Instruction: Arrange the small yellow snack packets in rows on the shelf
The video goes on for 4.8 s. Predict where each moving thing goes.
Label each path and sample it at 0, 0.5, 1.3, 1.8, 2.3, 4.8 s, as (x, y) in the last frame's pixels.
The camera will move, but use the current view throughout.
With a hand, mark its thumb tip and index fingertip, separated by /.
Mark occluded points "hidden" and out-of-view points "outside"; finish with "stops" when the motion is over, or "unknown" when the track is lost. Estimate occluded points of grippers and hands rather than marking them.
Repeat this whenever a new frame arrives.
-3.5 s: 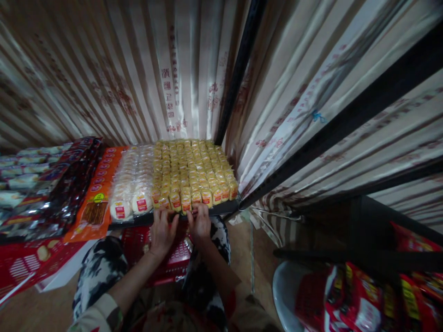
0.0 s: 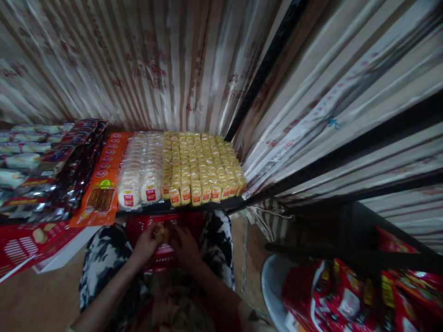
small yellow snack packet: (161, 232) (161, 214) (165, 192) (166, 196) stops
left hand: (164, 232)/(163, 230) (162, 219)/(162, 207) (161, 195)/(164, 184) (165, 196)/(162, 193) (165, 197)/(162, 191) unknown
right hand: (174, 241)/(171, 227) (168, 228)/(169, 216) (179, 212)/(173, 196) (178, 211)/(173, 195) (177, 211)/(174, 194) (172, 239)/(166, 235)

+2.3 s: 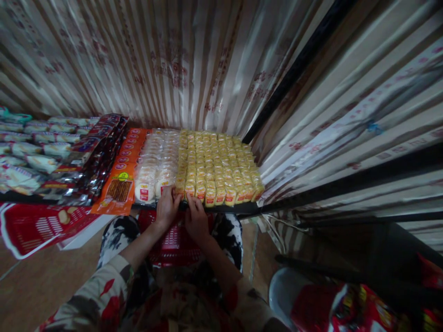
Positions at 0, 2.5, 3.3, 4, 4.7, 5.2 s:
small yellow snack packet: hidden hidden (198, 236) (231, 223) (247, 201) (248, 201)
right hand: (189, 210)/(187, 193) (181, 237)/(176, 232) (209, 236)/(212, 226) (244, 232)/(248, 215) (250, 224)/(254, 210) (250, 222)/(256, 210)

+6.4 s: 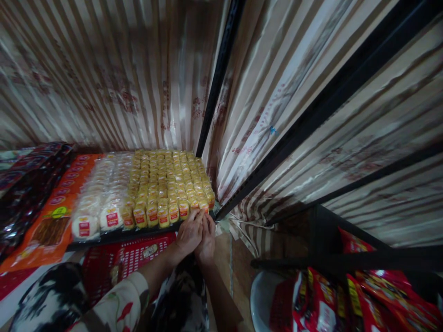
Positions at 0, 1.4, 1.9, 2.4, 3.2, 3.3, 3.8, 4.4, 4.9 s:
small yellow snack packet: hidden hidden hidden (130, 253) (145, 254) (146, 253) (175, 241) (195, 223) (197, 222)

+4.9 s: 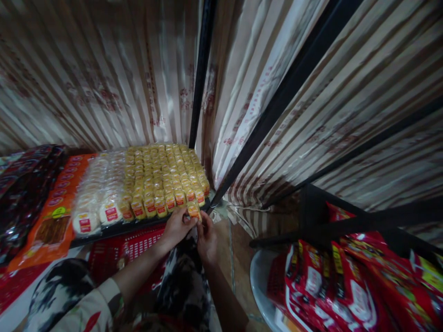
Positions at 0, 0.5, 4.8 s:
small yellow snack packet: (193, 209) (194, 196) (189, 198)
left hand: (195, 218)/(193, 212) (194, 192)/(192, 184) (128, 258)/(132, 249)
right hand: (200, 222)/(201, 213) (195, 216)/(198, 202) unknown

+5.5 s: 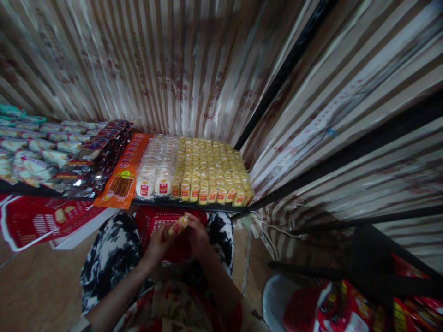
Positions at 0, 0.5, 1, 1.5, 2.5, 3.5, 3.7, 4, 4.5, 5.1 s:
small yellow snack packet: (179, 225) (194, 221) (217, 214) (237, 201) stops
left hand: (175, 231)/(173, 227) (190, 227)/(187, 222) (216, 216)/(215, 207) (237, 204)/(238, 196) (221, 211)/(228, 202) (222, 213)/(228, 201) (223, 214)/(229, 202) (223, 215)/(229, 203) (222, 216)/(227, 205) (200, 213)/(207, 204)
right hand: (188, 222)/(185, 215) (195, 225)/(193, 217) (222, 223)/(224, 212) (233, 223)/(234, 210) (230, 216)/(233, 203) (228, 215)/(231, 201) (229, 215)/(232, 202) (231, 215)/(235, 203) (230, 216)/(234, 204) (234, 211)/(241, 200)

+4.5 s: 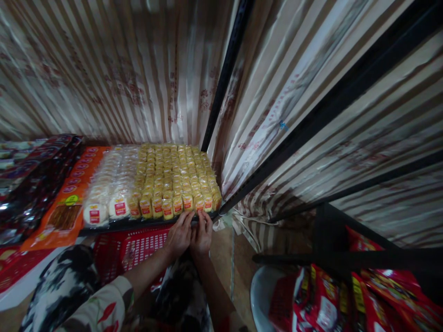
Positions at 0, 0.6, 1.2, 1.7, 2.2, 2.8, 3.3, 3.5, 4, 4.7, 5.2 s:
left hand: (189, 226)/(194, 212) (163, 229)/(171, 216) (160, 225)/(171, 212) (159, 227)/(170, 214) (160, 228)/(170, 214) (159, 229)/(169, 216) (185, 206)/(190, 195) (184, 204)/(191, 194) (184, 203)/(190, 194) (184, 204)/(190, 192) (172, 234)/(178, 221)
right hand: (197, 225)/(199, 211) (198, 220)/(204, 206) (198, 204)/(212, 199) (201, 208)/(211, 200) (198, 215)/(198, 208) (197, 218)/(196, 211) (196, 218)/(196, 210) (196, 216)/(196, 210) (197, 209)/(196, 209) (198, 211)/(196, 210) (199, 215)/(198, 209)

